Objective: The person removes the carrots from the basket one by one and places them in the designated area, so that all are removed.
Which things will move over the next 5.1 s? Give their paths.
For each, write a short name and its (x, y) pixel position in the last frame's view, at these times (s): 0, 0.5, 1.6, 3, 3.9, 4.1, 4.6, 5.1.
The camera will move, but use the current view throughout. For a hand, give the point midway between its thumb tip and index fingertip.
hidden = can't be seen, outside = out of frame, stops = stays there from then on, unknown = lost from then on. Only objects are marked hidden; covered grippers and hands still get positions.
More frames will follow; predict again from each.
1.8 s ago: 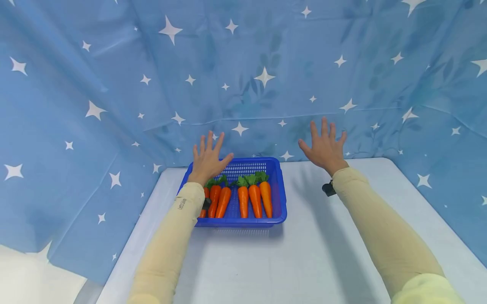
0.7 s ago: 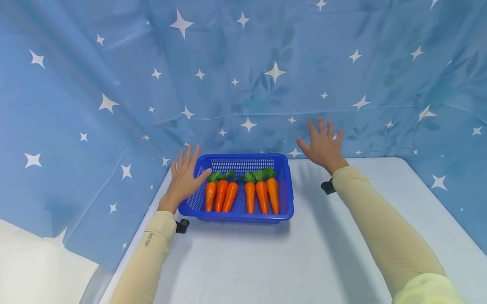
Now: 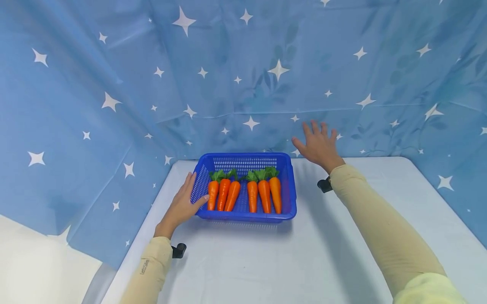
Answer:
light orange toy carrot: (275, 192) (275, 192) (275, 192) (275, 192) (274, 193) (273, 192) (270, 187) (273, 175)
right hand: (304, 131) (297, 133) (275, 161) (276, 183) (271, 186) (271, 185) (267, 176) (272, 162)

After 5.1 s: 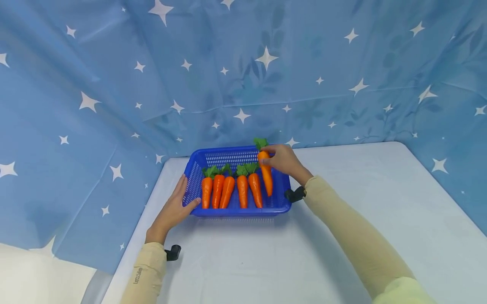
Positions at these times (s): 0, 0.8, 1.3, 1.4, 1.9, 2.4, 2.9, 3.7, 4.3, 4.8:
light orange toy carrot: (266, 170) (282, 161) (298, 160) (302, 162) (306, 176) (304, 185) stops
right hand: (265, 156) (284, 146) (301, 146) (304, 148) (308, 162) (306, 172) (303, 173) (312, 158) (316, 133) (300, 121)

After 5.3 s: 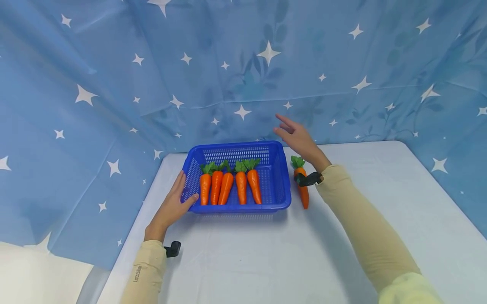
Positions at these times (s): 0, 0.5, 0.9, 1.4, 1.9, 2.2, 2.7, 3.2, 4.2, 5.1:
right hand: (280, 121) (263, 137) (256, 152) (253, 159) (251, 166) (251, 169) (251, 172) (252, 175) (253, 171) (251, 163)

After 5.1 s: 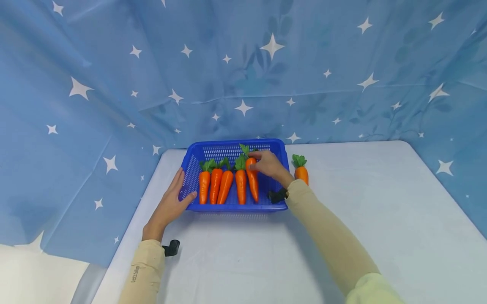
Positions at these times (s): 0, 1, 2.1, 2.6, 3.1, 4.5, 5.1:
orange toy carrot: (252, 176) (256, 165) (287, 156) (302, 161) (312, 168) (314, 178) (314, 179)
right hand: (252, 161) (257, 149) (290, 140) (305, 145) (315, 152) (317, 164) (318, 164)

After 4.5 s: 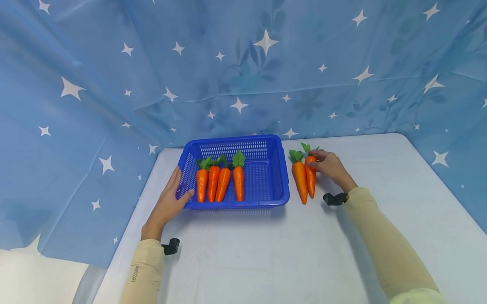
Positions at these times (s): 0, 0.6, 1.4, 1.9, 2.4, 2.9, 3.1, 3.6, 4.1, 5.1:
right hand: (313, 159) (315, 159) (321, 148) (323, 139) (318, 133) (308, 128) (303, 126) (288, 121) (268, 121) (241, 134)

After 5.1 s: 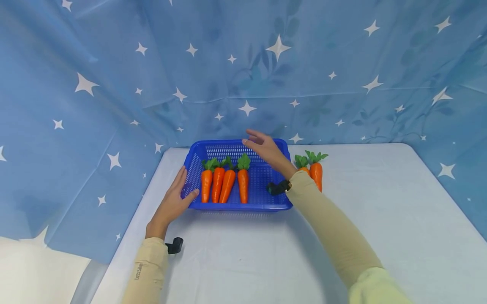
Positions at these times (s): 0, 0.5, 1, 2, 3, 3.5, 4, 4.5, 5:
right hand: (249, 137) (244, 146) (241, 153) (240, 170) (244, 179) stops

